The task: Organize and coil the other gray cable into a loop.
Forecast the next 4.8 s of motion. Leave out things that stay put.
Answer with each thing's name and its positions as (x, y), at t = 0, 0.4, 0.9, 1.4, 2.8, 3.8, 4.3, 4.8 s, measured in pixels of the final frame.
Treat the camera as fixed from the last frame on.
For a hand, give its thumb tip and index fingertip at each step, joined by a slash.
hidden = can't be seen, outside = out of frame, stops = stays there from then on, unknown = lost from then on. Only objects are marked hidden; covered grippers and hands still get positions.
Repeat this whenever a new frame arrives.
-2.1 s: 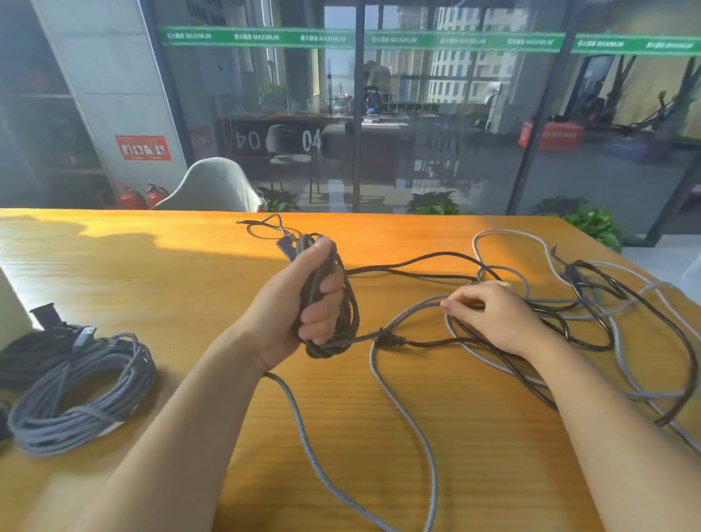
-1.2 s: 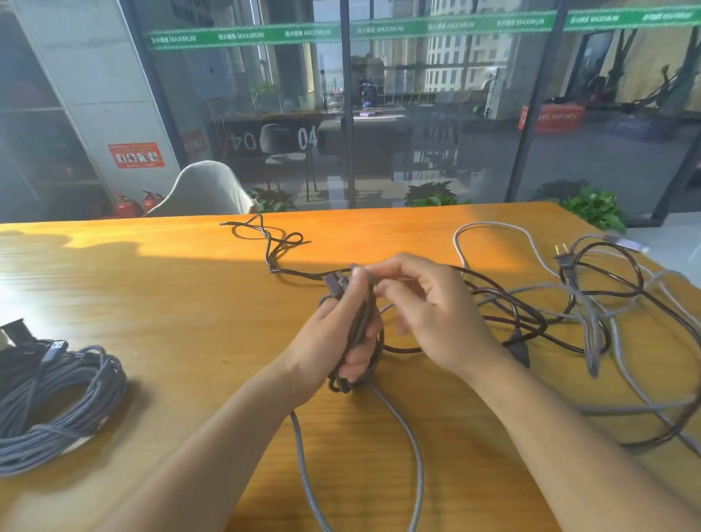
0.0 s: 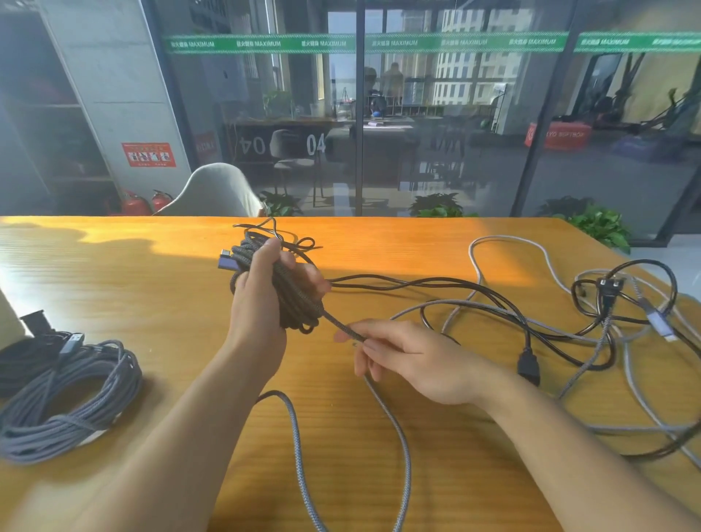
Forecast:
dark gray braided cable: (290, 296) (302, 287) (307, 294) (399, 326) (323, 293) (345, 314) (362, 328) (336, 291)
left hand: (279, 241)/(292, 271) (270, 233)/(283, 271) (276, 235)/(284, 276) (427, 338)/(396, 367) (282, 228)/(292, 261) (342, 268)/(328, 305) (374, 299)/(350, 329) (381, 289)/(341, 322)
right hand: (366, 339)/(337, 340) (424, 317)/(440, 339) (444, 320)/(444, 345) (416, 287)/(434, 292) (351, 355)/(361, 389) (442, 270)/(428, 261) (408, 272)/(389, 296) (368, 321)/(391, 343)

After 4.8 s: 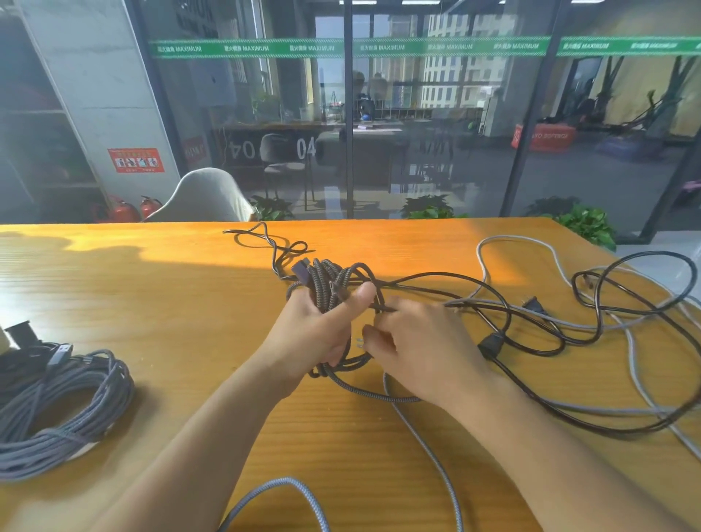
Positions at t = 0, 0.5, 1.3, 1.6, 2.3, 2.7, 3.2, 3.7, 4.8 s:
dark gray braided cable: (331, 294) (348, 307) (384, 336) (390, 331) (399, 345) (390, 355) (396, 346) (365, 304) (373, 316)
left hand: (375, 291)/(336, 326) (384, 313)/(350, 333) (413, 374)/(368, 385) (408, 360)/(364, 381) (417, 311)/(394, 268) (401, 306)/(378, 278) (385, 296)/(390, 279) (338, 264)/(352, 254) (345, 266)/(361, 263)
right hand: (364, 323)/(387, 345) (426, 266)/(411, 291) (386, 276)/(367, 305) (404, 260)/(379, 302) (431, 246)/(386, 286) (393, 272)/(376, 272) (405, 263)/(384, 282) (429, 251)/(410, 258) (374, 309)/(376, 330)

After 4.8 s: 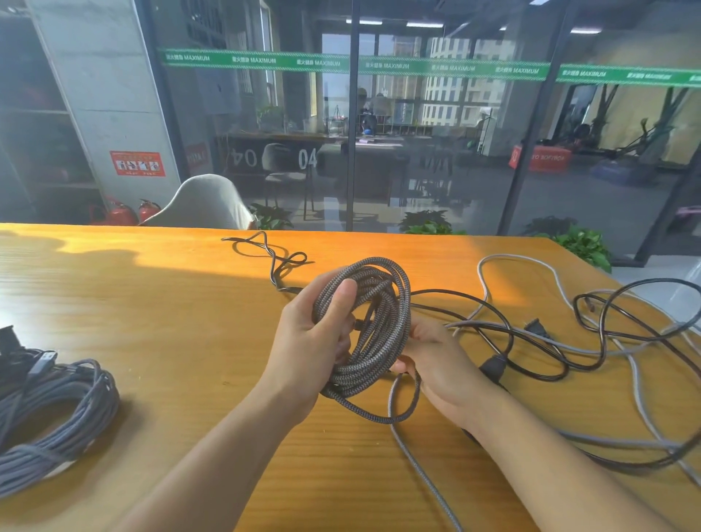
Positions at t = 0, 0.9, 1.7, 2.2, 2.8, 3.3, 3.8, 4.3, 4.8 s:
dark gray braided cable: (375, 335) (391, 347) (371, 343) (371, 332) (389, 339) (368, 328) (379, 339) (383, 343) (403, 351)
left hand: (348, 282)/(364, 279) (369, 293)/(383, 287) (357, 291)/(365, 290) (352, 286)/(357, 280) (366, 294)/(372, 280) (361, 302)/(346, 258) (367, 308)/(370, 274) (375, 305)/(374, 274) (386, 310)/(400, 288)
right hand: (375, 326)/(376, 348) (414, 304)/(374, 311) (391, 295)/(385, 271) (494, 261)/(457, 281) (533, 275)/(513, 292) (431, 294)/(420, 293) (408, 328)/(406, 356) (394, 353)/(390, 361) (389, 347)/(383, 340)

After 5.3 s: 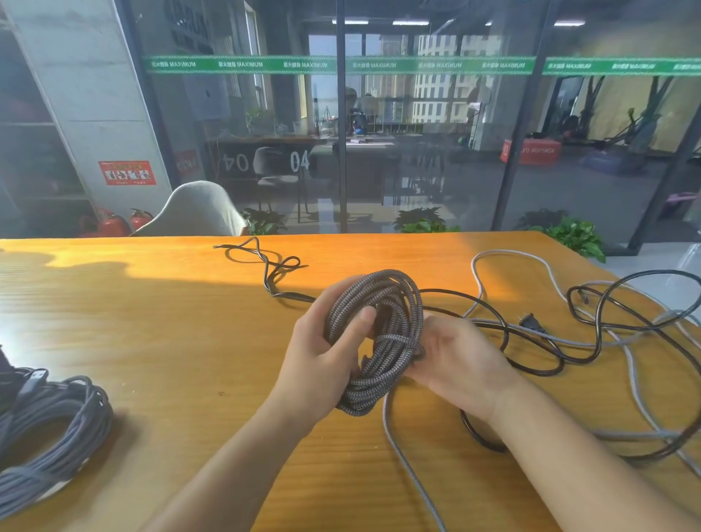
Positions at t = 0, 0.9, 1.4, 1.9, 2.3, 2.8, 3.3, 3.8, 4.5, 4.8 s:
dark gray braided cable: (386, 340) (358, 339) (386, 339) (376, 342) (370, 340) (371, 347) (380, 358) (379, 358) (364, 347) (377, 323)
left hand: (369, 311)/(374, 287) (358, 313)/(359, 301) (374, 311)/(373, 278) (354, 310)/(356, 284) (351, 307)/(352, 278) (359, 318)/(360, 291) (370, 331)/(358, 292) (369, 330)/(368, 327) (342, 314)/(338, 301) (393, 348)/(367, 288)
right hand: (403, 317)/(376, 318) (357, 336)/(358, 329) (416, 295)/(401, 297) (393, 300)/(387, 295) (386, 308)/(364, 312) (379, 309)/(360, 305) (382, 304)/(375, 301) (377, 310)/(382, 309) (379, 312)/(376, 320) (399, 294)/(390, 308)

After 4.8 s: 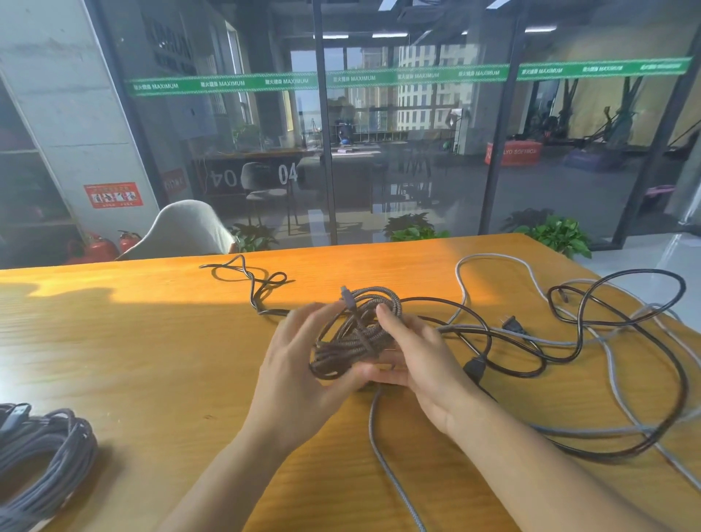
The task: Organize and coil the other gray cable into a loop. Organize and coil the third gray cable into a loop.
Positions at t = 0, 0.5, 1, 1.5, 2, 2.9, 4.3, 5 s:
dark gray braided cable: (353, 338) (336, 333) (260, 374) (159, 356) (108, 364) (109, 374) stops
long light gray cable: (372, 428) (372, 428) (372, 428) (372, 428) (372, 428) (372, 428) (347, 364) (361, 341)
left hand: (372, 361)/(346, 303) (319, 332)/(318, 306) (241, 362)/(239, 325) (178, 426)/(131, 313) (121, 392)/(69, 336) (312, 384)/(279, 336) (355, 391)/(356, 372) (344, 366)/(351, 354)
right hand: (377, 306)/(371, 320) (365, 323)/(367, 285) (280, 382)/(290, 324) (173, 368)/(198, 310) (127, 380)/(143, 332) (345, 400)/(320, 380) (366, 370)/(356, 363) (395, 324)/(392, 329)

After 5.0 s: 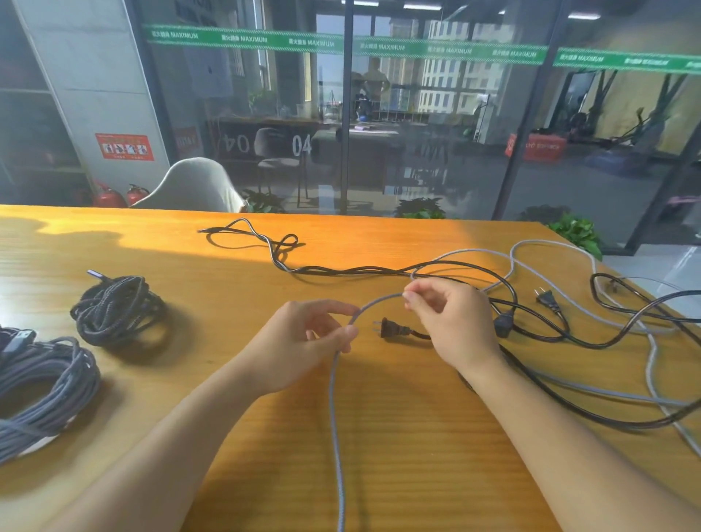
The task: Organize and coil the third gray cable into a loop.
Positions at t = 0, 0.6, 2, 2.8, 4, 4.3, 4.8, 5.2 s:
long light gray cable: (370, 304) (379, 304) (402, 299) (379, 283) (369, 304) (362, 327) (371, 314) (366, 311)
left hand: (353, 325)/(360, 315) (359, 349)/(368, 320) (380, 356)/(375, 327) (378, 371)/(367, 301) (362, 337)/(348, 290) (363, 332)/(350, 296) (335, 330)/(335, 303) (334, 322)/(331, 296)
right hand: (406, 292)/(403, 296) (407, 281)/(408, 286) (424, 274)/(432, 272) (416, 278)/(425, 255) (398, 293)/(392, 269) (367, 319)/(369, 316) (402, 295)/(400, 284) (361, 358)/(344, 349)

